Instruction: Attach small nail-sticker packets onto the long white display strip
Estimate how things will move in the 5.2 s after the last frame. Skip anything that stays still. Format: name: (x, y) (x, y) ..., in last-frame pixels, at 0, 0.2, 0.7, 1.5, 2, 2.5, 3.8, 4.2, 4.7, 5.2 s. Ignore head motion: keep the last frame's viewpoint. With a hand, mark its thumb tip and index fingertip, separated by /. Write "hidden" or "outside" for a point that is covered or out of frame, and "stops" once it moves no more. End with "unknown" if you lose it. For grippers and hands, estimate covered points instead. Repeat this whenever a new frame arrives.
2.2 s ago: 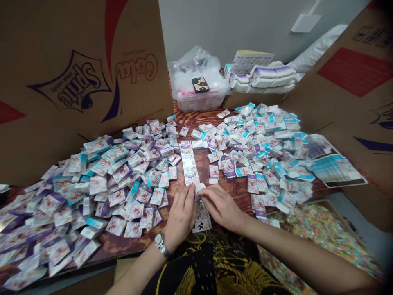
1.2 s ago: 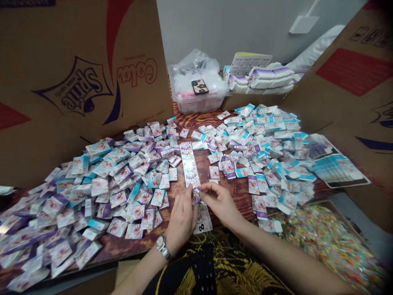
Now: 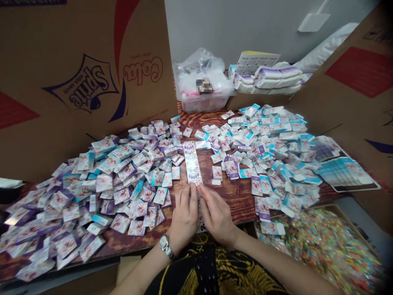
long white nail-sticker display strip: (195, 179) (195, 179) (195, 179) (195, 179) (193, 187) (193, 186) (195, 181) stops
small purple-and-white nail-sticker box: (217, 173) (217, 173) (217, 173) (217, 173) (217, 173) (217, 173) (218, 177) (219, 182) (207, 189) (203, 190)
tiny clear packet with colorful contents: hidden hidden hidden hidden hidden hidden (230, 175) (230, 176) (229, 184) (222, 180)
left hand: (192, 203)/(195, 185) (191, 203)/(193, 184) (134, 156)/(121, 137) (210, 218)/(211, 215) (188, 187)/(194, 186) (199, 205)/(201, 193) (214, 177)/(226, 172) (218, 179)/(222, 178) (197, 194)/(204, 182) (197, 198)/(201, 185)
right hand: (202, 201)/(197, 184) (198, 201)/(194, 185) (196, 192)/(190, 170) (195, 186)/(189, 177) (207, 220)/(193, 218) (201, 201)/(191, 195) (235, 174)/(234, 177) (233, 176)/(231, 178) (232, 182)/(230, 183) (225, 183)/(225, 184)

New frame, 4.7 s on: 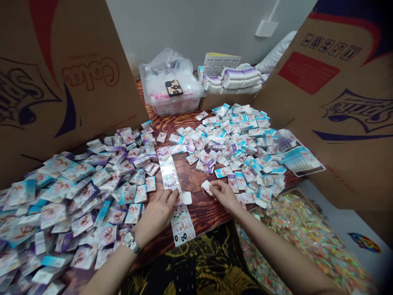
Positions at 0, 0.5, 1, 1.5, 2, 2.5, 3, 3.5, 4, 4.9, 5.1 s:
small purple-and-white nail-sticker box: (182, 198) (177, 201) (174, 206) (175, 205) (177, 203) (177, 204) (176, 202) stops
tiny clear packet with colorful contents: (207, 187) (199, 185) (181, 201) hidden hidden hidden hidden hidden hidden hidden hidden
left hand: (173, 205)/(180, 191) (173, 209)/(177, 194) (174, 214)/(176, 198) (172, 213)/(177, 195) (175, 209)/(177, 193) stops
right hand: (210, 185)/(208, 186) (201, 188)/(202, 189) (190, 206)/(185, 205) (185, 202)/(181, 201) (183, 198)/(186, 191) (185, 200)/(183, 197) (186, 198)/(185, 195) (184, 201)/(180, 194) (185, 200)/(182, 194) (183, 199)/(180, 190) (181, 198)/(177, 195)

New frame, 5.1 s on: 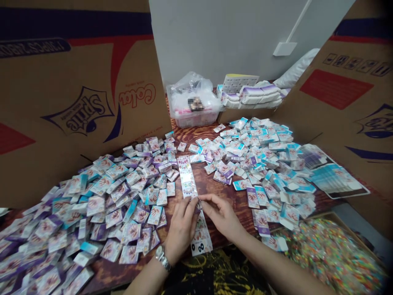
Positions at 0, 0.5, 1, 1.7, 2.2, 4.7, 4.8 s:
small purple-and-white nail-sticker box: (198, 206) (197, 206) (196, 208) (80, 167) stops
left hand: (193, 214)/(199, 199) (194, 214)/(194, 195) (193, 216)/(191, 196) (176, 218)/(178, 203) (199, 227)/(204, 213) (198, 221)/(202, 209) (200, 223)/(202, 208)
right hand: (202, 203)/(199, 201) (202, 203)/(196, 200) (199, 214)/(193, 199) (198, 195)/(192, 186) (204, 174)/(200, 163) (212, 152)/(209, 148) (199, 154)/(195, 151)

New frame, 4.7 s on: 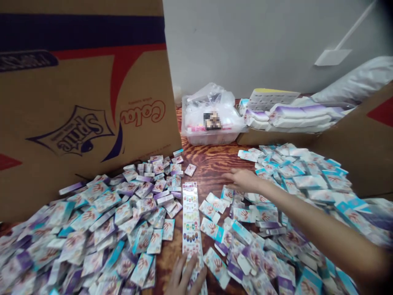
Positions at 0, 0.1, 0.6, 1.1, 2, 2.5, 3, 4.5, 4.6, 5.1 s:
long white nail-sticker display strip: (192, 234) (192, 234) (192, 234) (192, 234) (192, 234) (191, 244) (189, 261) (189, 263) (189, 263) (189, 258)
left hand: (197, 284)/(204, 270) (199, 290)/(204, 270) outside/(205, 268) (199, 292)/(204, 264) outside/(201, 262) outside/(199, 264) (182, 286)/(183, 267) outside/(189, 287) outside/(188, 287) outside
right hand: (227, 186)/(222, 179) (209, 187)/(205, 180) (184, 196)/(190, 188) (186, 197)/(188, 186) (186, 194)/(188, 186) (188, 202)/(187, 191) (217, 266)/(208, 254) (192, 293)/(193, 271) outside/(193, 274) outside/(196, 278)

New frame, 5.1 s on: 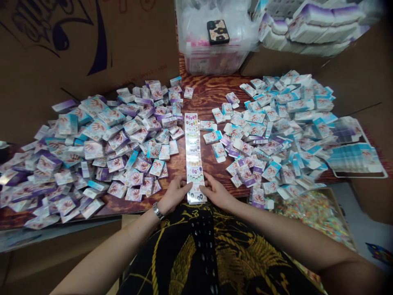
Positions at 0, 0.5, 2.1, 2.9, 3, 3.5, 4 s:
left hand: (196, 181)/(195, 178) (192, 182)/(193, 178) (191, 178)/(189, 167) (194, 145)/(193, 135) (195, 145)/(194, 135) (197, 171)/(197, 164) (196, 173)/(195, 164)
right hand: (199, 186)/(199, 171) (199, 186)/(198, 174) (188, 120)/(188, 109) unknown

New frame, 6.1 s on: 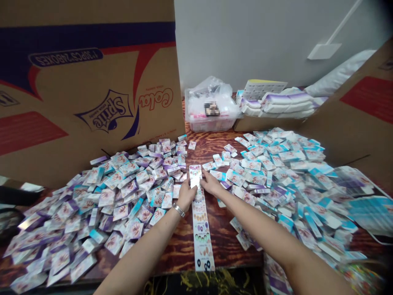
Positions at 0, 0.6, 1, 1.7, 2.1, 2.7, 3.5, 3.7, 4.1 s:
long white nail-sticker display strip: (200, 216) (201, 216) (201, 214) (199, 206) (201, 209) stops
left hand: (198, 186)/(195, 178) (196, 178)/(194, 169) (196, 177)/(196, 170) (199, 227)/(199, 215) (163, 227)/(157, 207) (177, 177)/(173, 159) (195, 145)/(193, 138) (197, 168)/(202, 159) (199, 155)/(200, 147)

